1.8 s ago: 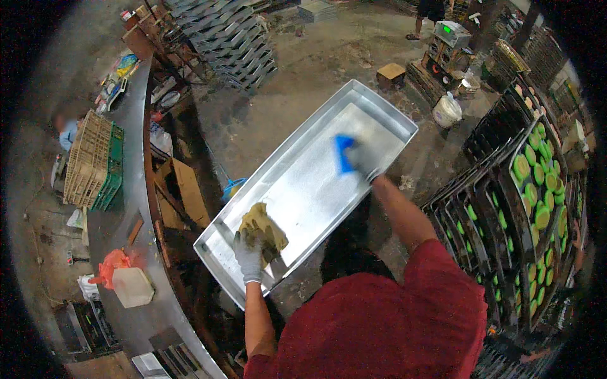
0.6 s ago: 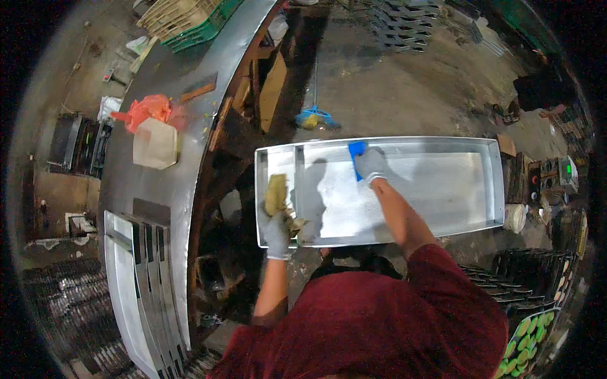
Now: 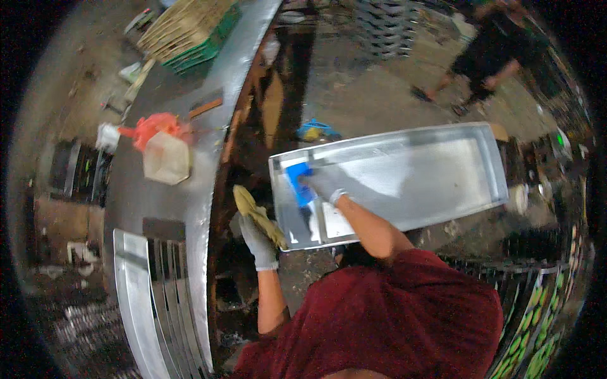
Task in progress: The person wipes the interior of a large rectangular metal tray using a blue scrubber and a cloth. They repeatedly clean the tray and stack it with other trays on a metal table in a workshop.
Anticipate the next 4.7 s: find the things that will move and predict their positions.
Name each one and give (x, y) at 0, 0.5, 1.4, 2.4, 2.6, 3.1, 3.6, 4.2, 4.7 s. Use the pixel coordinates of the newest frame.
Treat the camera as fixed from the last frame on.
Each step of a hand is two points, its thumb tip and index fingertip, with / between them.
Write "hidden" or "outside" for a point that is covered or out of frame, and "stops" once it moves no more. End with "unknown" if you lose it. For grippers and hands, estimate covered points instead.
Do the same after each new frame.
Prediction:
blue plastic scraper: (299, 183) (458, 149) (356, 213) (426, 181) (339, 198) (320, 166) (312, 174) (361, 216) (468, 151)
yellow-brown cloth: (257, 214) (301, 208) (278, 222) (234, 240) (249, 243) (246, 267) (263, 243) (303, 233) (303, 233)
left hand: (246, 219)/(251, 210) (294, 199)/(290, 201) (265, 223)/(268, 217) (225, 236)/(227, 232) (235, 243)/(238, 241) (235, 264)/(237, 262) (255, 235)/(256, 233) (306, 186)/(297, 178) (311, 176)/(300, 152)
right hand: (296, 183)/(296, 185) (458, 153)/(458, 153) (356, 210)/(361, 211) (414, 177)/(414, 182) (343, 193)/(349, 195) (320, 161)/(323, 163) (314, 165)/(318, 166) (346, 226)/(348, 217) (476, 142)/(466, 139)

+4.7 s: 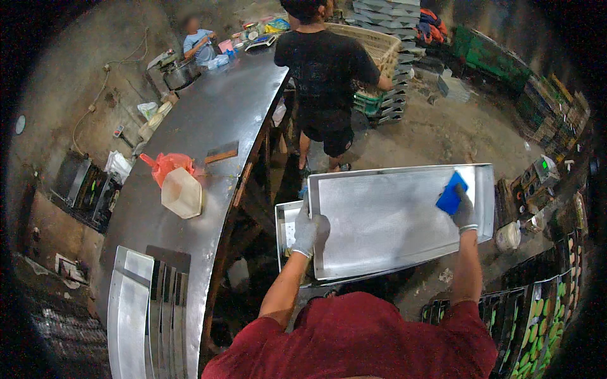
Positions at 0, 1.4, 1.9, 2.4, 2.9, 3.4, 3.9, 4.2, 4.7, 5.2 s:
blue plastic scraper: (451, 193) (480, 210) (466, 217) (492, 217) (448, 179) (246, 236) (144, 249) (151, 246) (147, 242) (141, 250)
large rectangular metal tray: (400, 220) (392, 226) (413, 218) (443, 192) (320, 211) (157, 341) (127, 324) (128, 330) (131, 331) (128, 342)
left hand: (314, 218)/(306, 197) (271, 247)/(281, 245) (318, 223)/(308, 219) (322, 221)/(306, 204) (217, 309)/(191, 290) outside outside outside outside outside
right hand: (458, 184)/(449, 184) (478, 204)/(478, 211) (470, 208)/(471, 214) (492, 203)/(502, 204) (444, 172)/(442, 169) (244, 223)/(240, 219) (139, 243)/(144, 243) (145, 239)/(147, 237) (140, 238)/(145, 238) (134, 241)/(136, 243)

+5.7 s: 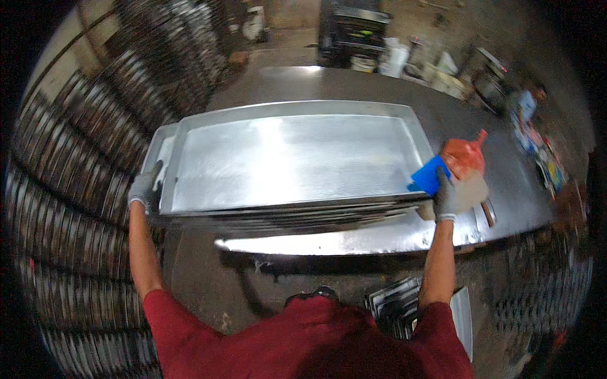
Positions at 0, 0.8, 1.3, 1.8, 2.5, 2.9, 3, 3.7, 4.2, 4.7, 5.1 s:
blue plastic scraper: (431, 176) (413, 344) (406, 339) (421, 334) (427, 363) (446, 350) (445, 364) (421, 377) (415, 307) (428, 290) (426, 360)
yellow-brown cloth: (432, 328) (432, 328) (432, 328) (432, 328) (432, 328) (432, 328) (432, 328) (441, 329) (421, 271) (432, 278) (453, 329)
large rectangular metal tray: (299, 158) (385, 136) stops
left hand: (164, 175)/(162, 162) (398, 218)/(408, 208) (404, 215)/(412, 204) (409, 216)/(415, 204) (465, 306)/(471, 291) (469, 332)/(470, 326) (459, 326)/(463, 316) (421, 319)/(431, 307) (409, 254)/(409, 255) (418, 266)/(416, 257) (428, 320)/(438, 313)
right hand: (445, 169)/(440, 167) (423, 343)/(413, 347) (414, 339)/(408, 339) (429, 335)/(422, 335) (431, 363)/(428, 360) (450, 352)/(445, 350) (448, 368)/(443, 367) (422, 377)/(417, 378) (418, 314)/(412, 316) (427, 292)/(421, 290) (423, 364)/(420, 364)

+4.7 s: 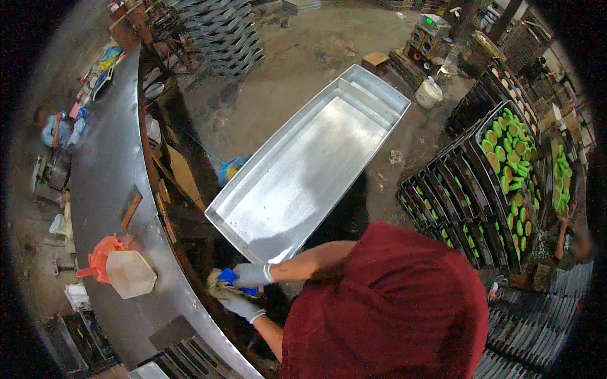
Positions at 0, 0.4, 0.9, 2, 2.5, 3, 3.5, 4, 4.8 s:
blue plastic scraper: (233, 280) (311, 182) (331, 97) (324, 105) (365, 119) (368, 121) (314, 126) (236, 214) (275, 176)
yellow-brown cloth: (221, 287) (253, 234) (296, 207) (328, 161) (335, 92) (262, 173) (251, 265) (248, 261) (221, 256)
left hand: (222, 292)/(216, 290) (263, 250)/(250, 241) (306, 229)/(293, 214) (338, 180)/(326, 166) (329, 108)/(326, 95) (259, 186)/(247, 184) (238, 263)/(230, 263) (248, 261)/(251, 257) (210, 260)/(212, 251)
right hand: (236, 285)/(239, 285) (317, 185)/(319, 185) (339, 101)/(340, 103) (325, 98)/(324, 101) (360, 118)/(361, 118) (367, 119)/(371, 118) (311, 119)/(313, 120) (232, 202)/(239, 200) (274, 176)/(274, 178)

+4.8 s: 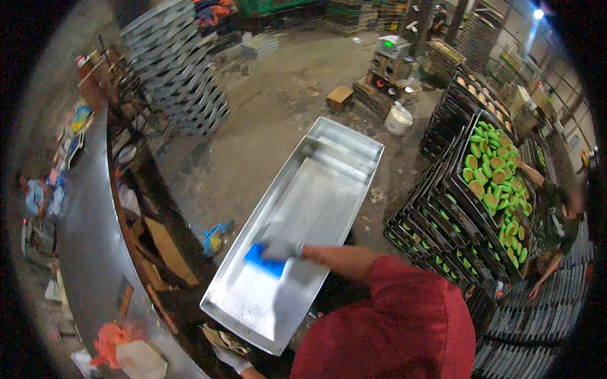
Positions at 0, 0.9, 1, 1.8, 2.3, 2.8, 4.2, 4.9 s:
blue plastic scraper: (265, 259) (235, 329) (234, 331) (255, 307) (265, 335) (355, 186) (273, 229) (279, 318)
yellow-brown cloth: (226, 339) (220, 356) (216, 352) outside outside (306, 261) (271, 294) (279, 330)
left hand: (215, 342)/(215, 331) (215, 344)/(212, 335) (212, 343)/(209, 334) outside (211, 378)/(212, 371) (304, 304)/(300, 289) (293, 296)/(283, 298) (233, 306)/(230, 303)
right hand: (264, 260)/(264, 260) (235, 324)/(237, 321) (231, 329)/(232, 325) (251, 307)/(253, 303) (266, 339)/(263, 331) (356, 181)/(357, 175) (270, 228)/(275, 226) (277, 322)/(276, 318)

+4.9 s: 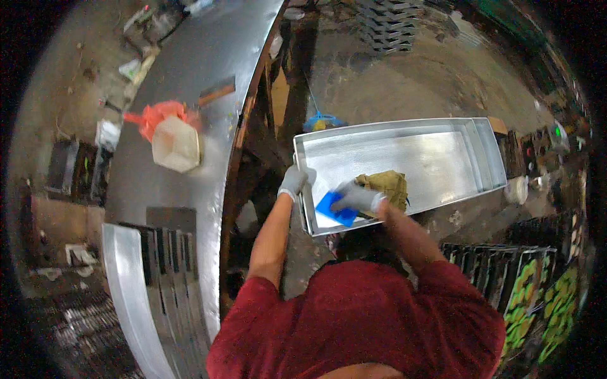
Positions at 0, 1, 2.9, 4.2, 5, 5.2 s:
blue plastic scraper: (337, 208) (304, 153) (438, 105) (139, 240) (242, 200) (314, 215)
large rectangular metal tray: (394, 172) (411, 114) (332, 172) (146, 330) (146, 320) (157, 315)
left hand: (305, 170)/(303, 167) (291, 116)/(283, 79) (218, 275)/(228, 254) outside (104, 279)/(95, 277) (112, 273)/(113, 279)
right hand: (334, 208)/(333, 206) (308, 153)/(307, 150) (442, 93)/(434, 89) (127, 237)/(134, 229) (240, 189)/(243, 187) (311, 207)/(317, 209)

